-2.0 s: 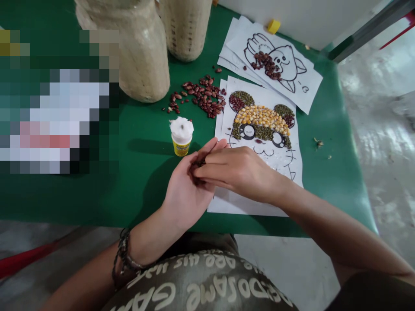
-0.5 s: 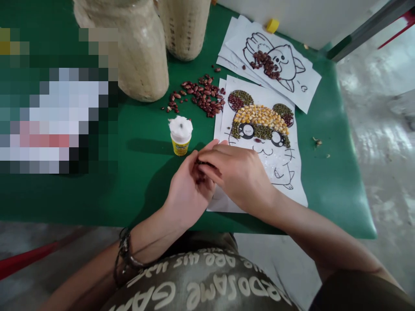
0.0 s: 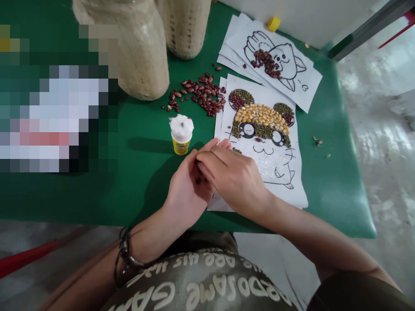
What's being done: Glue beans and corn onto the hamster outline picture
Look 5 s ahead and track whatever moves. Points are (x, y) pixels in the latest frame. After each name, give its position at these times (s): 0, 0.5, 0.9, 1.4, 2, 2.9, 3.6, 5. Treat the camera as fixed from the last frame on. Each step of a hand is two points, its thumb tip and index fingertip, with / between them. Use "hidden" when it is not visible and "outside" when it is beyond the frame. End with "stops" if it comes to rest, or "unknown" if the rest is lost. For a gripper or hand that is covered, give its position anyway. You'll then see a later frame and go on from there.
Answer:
handful of small red beans: (198, 175) (199, 175) (200, 177) (202, 171) (204, 166) (205, 165) (204, 166) (202, 171)
right hand: (206, 160)/(200, 166) (201, 160)/(196, 165) (200, 163)/(198, 166) (206, 156)/(203, 159) (247, 111)/(249, 134) (217, 158)/(211, 161) (248, 124)/(258, 136) (214, 166)/(205, 165)

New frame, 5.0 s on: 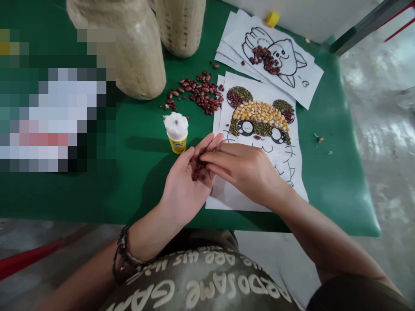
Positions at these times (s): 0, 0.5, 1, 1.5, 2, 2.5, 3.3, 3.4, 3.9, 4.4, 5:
right hand: (211, 164)/(202, 163) (210, 163)/(205, 166) (212, 164)/(207, 165) (210, 165)/(208, 167) (254, 117)/(263, 122) (239, 126)/(223, 130) (212, 157)/(205, 162) (212, 157)/(206, 162) (213, 158)/(203, 157) (206, 158)/(200, 158) (237, 120)/(229, 133)

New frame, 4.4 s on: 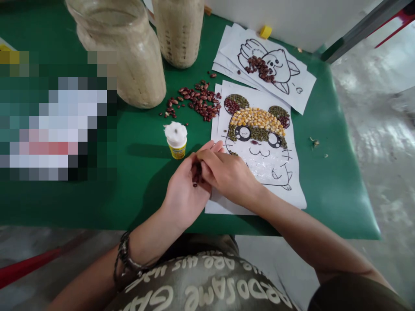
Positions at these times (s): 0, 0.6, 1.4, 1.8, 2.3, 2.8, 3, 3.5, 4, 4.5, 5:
right hand: (204, 163)/(199, 163) (233, 127)/(225, 140) (233, 143)/(236, 149) (230, 135)/(223, 146) (220, 162)/(215, 171) (241, 125)/(249, 141) (238, 119)/(237, 139) (207, 164)/(200, 167) (206, 164)/(203, 169) (213, 162)/(212, 165) (226, 133)/(217, 141)

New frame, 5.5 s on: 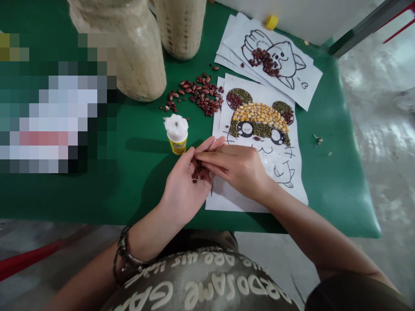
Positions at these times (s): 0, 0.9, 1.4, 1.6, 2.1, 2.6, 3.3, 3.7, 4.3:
right hand: (207, 162)/(195, 162) (254, 110)/(256, 133) (230, 134)/(221, 148) (206, 164)/(199, 168) (202, 171)/(198, 172) (249, 111)/(257, 135) (218, 148)/(209, 156) (202, 171)/(199, 173) (248, 126)/(259, 142)

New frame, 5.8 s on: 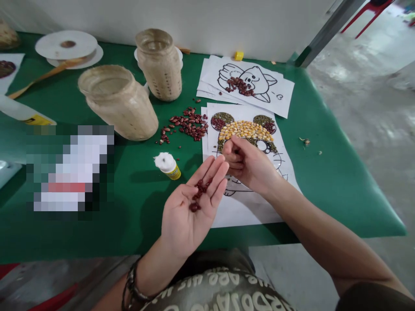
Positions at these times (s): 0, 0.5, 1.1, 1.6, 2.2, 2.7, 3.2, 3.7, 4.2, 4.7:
handful of green mung beans: hidden hidden (238, 180) hidden hidden (233, 169) (231, 169) (231, 171) (229, 170) (227, 170)
left hand: (202, 188)/(205, 155) (158, 203)/(126, 249) outside outside outside (178, 12)/(175, 13) (161, 27)/(179, 35) (183, 35)/(183, 32) outside (153, 211)/(199, 198)
right hand: (230, 135)/(230, 154) (231, 133)/(234, 153) (234, 129)/(234, 151) (242, 126)/(243, 151) (250, 124)/(249, 145) (256, 121)/(257, 142) (274, 112)/(277, 129) (236, 141)/(238, 164) (217, 169)/(221, 178) (237, 166)/(215, 169)

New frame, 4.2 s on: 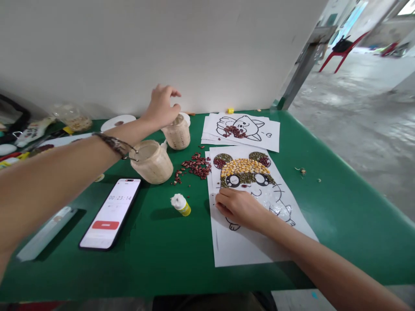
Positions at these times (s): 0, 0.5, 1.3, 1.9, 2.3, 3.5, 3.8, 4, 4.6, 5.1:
handful of green mung beans: (231, 204) (229, 204) (229, 206) (230, 205) (229, 204) (224, 209) (219, 216) stops
left hand: (175, 103)/(184, 93) (169, 242)/(203, 228) (218, 221)/(214, 199) (221, 217)/(218, 201) (206, 215)/(211, 201) (214, 227)/(211, 205) (209, 226)/(211, 208) (209, 225)/(210, 207) (224, 246)/(232, 248) (228, 247)/(236, 245)
right hand: (219, 203)/(223, 211) (233, 199)/(216, 203) (229, 201)/(212, 187) (229, 193)/(216, 179) (237, 201)/(231, 198) (217, 235)/(221, 195) (212, 239)/(211, 200) (213, 233)/(214, 194) (218, 214)/(212, 194) (219, 195)/(217, 196)

